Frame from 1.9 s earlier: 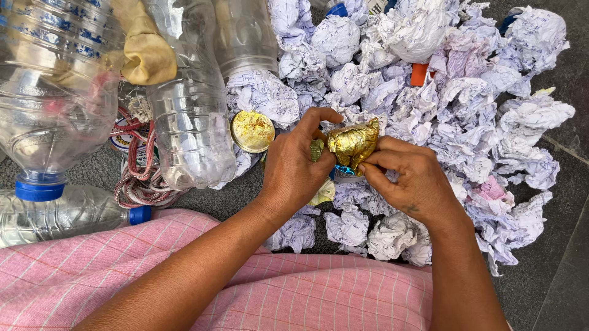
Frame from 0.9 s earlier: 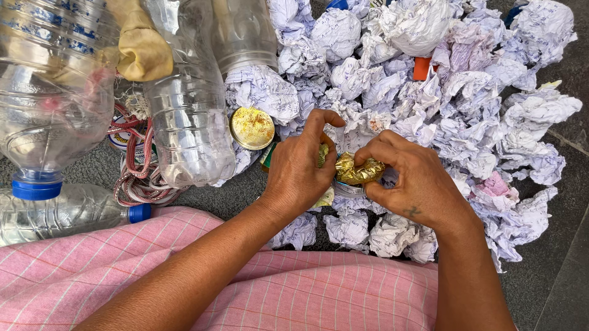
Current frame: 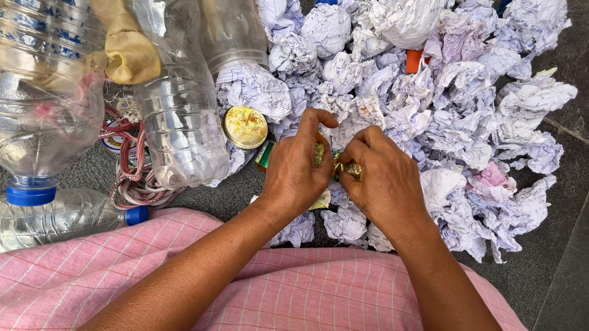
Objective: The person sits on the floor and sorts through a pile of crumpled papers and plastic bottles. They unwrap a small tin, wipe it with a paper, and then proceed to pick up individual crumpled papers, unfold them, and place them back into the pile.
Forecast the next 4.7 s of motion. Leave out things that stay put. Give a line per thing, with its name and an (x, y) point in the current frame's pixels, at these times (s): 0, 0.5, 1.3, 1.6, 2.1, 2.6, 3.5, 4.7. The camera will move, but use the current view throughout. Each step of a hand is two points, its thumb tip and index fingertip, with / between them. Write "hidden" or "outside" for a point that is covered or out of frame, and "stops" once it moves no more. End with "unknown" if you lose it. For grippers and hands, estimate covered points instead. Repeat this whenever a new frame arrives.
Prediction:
gold and blue foil wrapper: (350, 169) (361, 155) (353, 165) (350, 169) (350, 170) (343, 174) (361, 155) (370, 135)
crumpled yellow-green paper: (320, 195) (312, 212) (318, 213) (322, 215) (323, 217) (323, 223) (327, 215) hidden
left hand: (327, 152)/(328, 120) (340, 163)/(322, 166) (338, 171)/(326, 175) (334, 175)/(331, 183) (331, 173)/(326, 175) (331, 179)/(326, 184) (339, 161)/(331, 161) (340, 164)/(365, 145)
right hand: (342, 178)/(347, 159) (351, 166)/(364, 133) (363, 183)/(354, 162) (359, 186)/(350, 164) (354, 183)/(347, 156) (353, 188)/(345, 177) (357, 169)/(352, 139) (377, 140)/(377, 118)

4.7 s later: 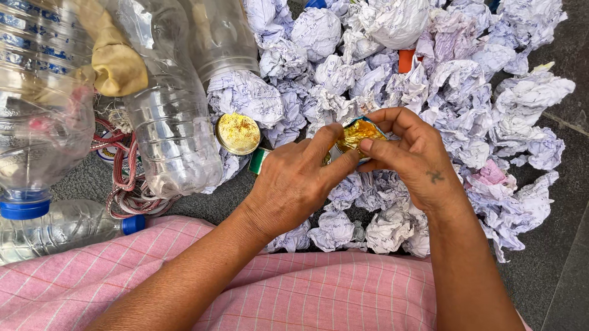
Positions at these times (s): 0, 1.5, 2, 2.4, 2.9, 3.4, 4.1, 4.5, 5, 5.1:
gold and blue foil wrapper: (359, 138) (442, 116) (443, 152) (442, 156) (475, 153) (428, 178) outside outside hidden hidden
crumpled yellow-green paper: hidden (370, 176) (381, 197) (386, 210) (389, 173) hidden hidden outside hidden hidden
left hand: (330, 169)/(353, 149) (410, 128)/(406, 116) (417, 159)/(406, 153) (414, 176)/(409, 172) (399, 101)/(399, 112) (407, 126)/(408, 86) outside (531, 128)/(555, 57) (410, 119)/(415, 32) (377, 104)/(367, 16)
right hand: (367, 143)/(367, 120) (442, 129)/(452, 96) (445, 161)/(456, 138) (434, 158)/(447, 136) (486, 158)/(489, 128) (453, 202)/(438, 147) outside outside outside outside

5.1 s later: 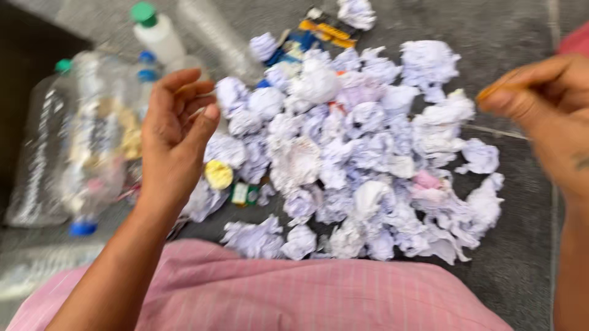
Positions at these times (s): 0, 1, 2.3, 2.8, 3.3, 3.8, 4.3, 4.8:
small green tin: (244, 194) (251, 156) (251, 153) (261, 141) (257, 162) (279, 167) (295, 156) (283, 153)
left hand: (213, 114)/(196, 80) (207, 165)/(210, 129) (244, 170)/(225, 114) (231, 151)/(221, 125) (228, 150)/(229, 144) (244, 159)/(245, 158) (231, 148)/(235, 143) (237, 153)/(235, 133)
right hand: (493, 86)/(497, 91) (257, 157)/(258, 145) (268, 145)/(257, 138) (274, 145)/(268, 118) (254, 151)/(250, 125) (286, 135)/(262, 150) (305, 117)/(268, 130) (301, 121)/(270, 129)

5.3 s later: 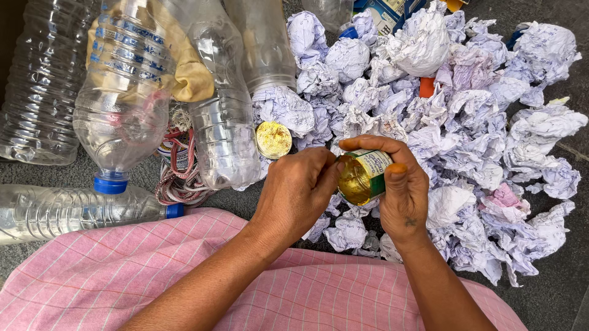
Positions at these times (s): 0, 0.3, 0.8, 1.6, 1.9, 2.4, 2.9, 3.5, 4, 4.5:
small green tin: (364, 176) (364, 172) (410, 184) (348, 159) (339, 158) (360, 181) (353, 175) (323, 145) (315, 136) (334, 158)
crumpled white paper wad: (426, 143) (426, 143) (426, 143) (426, 143) (426, 143) (426, 143) (426, 143) (426, 143) (420, 171) (399, 166)
left hand: (345, 166)/(334, 169) (341, 165)/(333, 166) (339, 162)/(329, 164) (358, 186)/(352, 118) (353, 183)/(340, 120) (342, 195)/(359, 149) (358, 198)/(353, 140) (348, 173)/(321, 112) (333, 156)/(310, 103) (340, 177)/(340, 127)
right hand: (400, 172)/(363, 147) (412, 149)/(367, 146) (395, 202)/(406, 161) (362, 197)/(378, 187) (393, 174)/(397, 171) (345, 179)/(353, 180) (400, 174)/(411, 174) (491, 129)/(497, 153) (427, 167)/(433, 151) (422, 184)/(433, 177)

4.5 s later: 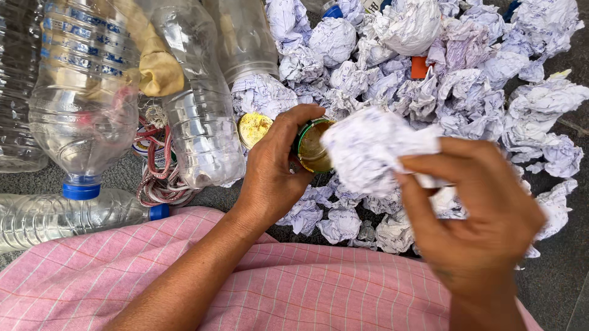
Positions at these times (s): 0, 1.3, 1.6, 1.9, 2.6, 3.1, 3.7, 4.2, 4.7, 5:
small green tin: (315, 145) (306, 156) (315, 145) (327, 157) (316, 155) (321, 152) (200, 54) (251, 83) (343, 161) (333, 153)
round tin lid with yellow stains: (254, 130) (254, 130) (254, 130) (254, 130) (254, 130) (254, 130) (254, 130) (277, 140) (369, 158) (350, 150)
crumpled white paper wad: (375, 150) (334, 163) (440, 123) (406, 153) (368, 146) (384, 147) (423, 139) stops
left hand: (322, 166)/(318, 113) (317, 177)/(313, 127) (328, 184)/(326, 114) (333, 200)/(338, 123) (327, 184)/(334, 128) (337, 189)/(326, 122) (186, 58)/(204, 27) (241, 87)/(248, 50) (356, 197)/(354, 128) (350, 188)/(339, 121)
right hand: (402, 168)/(413, 160) (324, 192)/(328, 154) (433, 153)/(440, 112) (410, 172)/(415, 123) (330, 199)/(328, 158) (417, 160)/(410, 138) (311, 165)/(312, 133) (316, 144)/(311, 133) (378, 135)/(366, 124) (367, 137)/(353, 122)

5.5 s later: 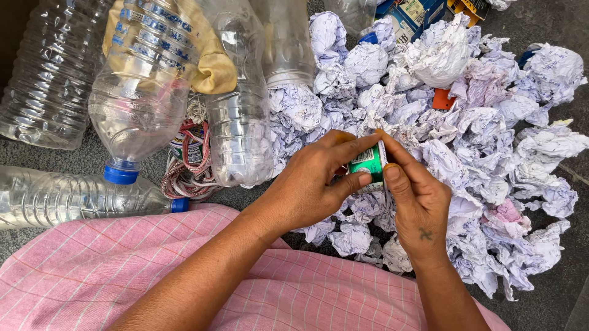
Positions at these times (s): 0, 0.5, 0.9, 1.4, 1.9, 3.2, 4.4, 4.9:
small green tin: (366, 164) (362, 175) (364, 178) (346, 170) hidden (182, 191) stops
round tin lid with yellow stains: (383, 161) (374, 168) (374, 170) (357, 164) hidden (169, 192) stops
crumpled lined paper with writing: (295, 108) (295, 108) (295, 108) (295, 108) (295, 108) (316, 108) (322, 93) (320, 90)
crumpled lavender paper: (318, 229) (318, 229) (318, 229) (318, 229) (318, 229) hidden (361, 211) (350, 238)
left hand: (372, 184)/(378, 135) (372, 191)/(357, 151) (377, 192)/(356, 155) (340, 134)/(321, 99) (263, 87)/(241, 63) (321, 128)/(313, 116) (293, 127)/(303, 98) (290, 125)/(300, 96)
right hand: (388, 169)/(387, 138) (339, 197)/(364, 145) (342, 192)/(361, 152) (315, 200)/(340, 139) (167, 211)/(146, 188) (333, 215)/(325, 200) (295, 189)/(288, 177) (333, 168)/(329, 164)

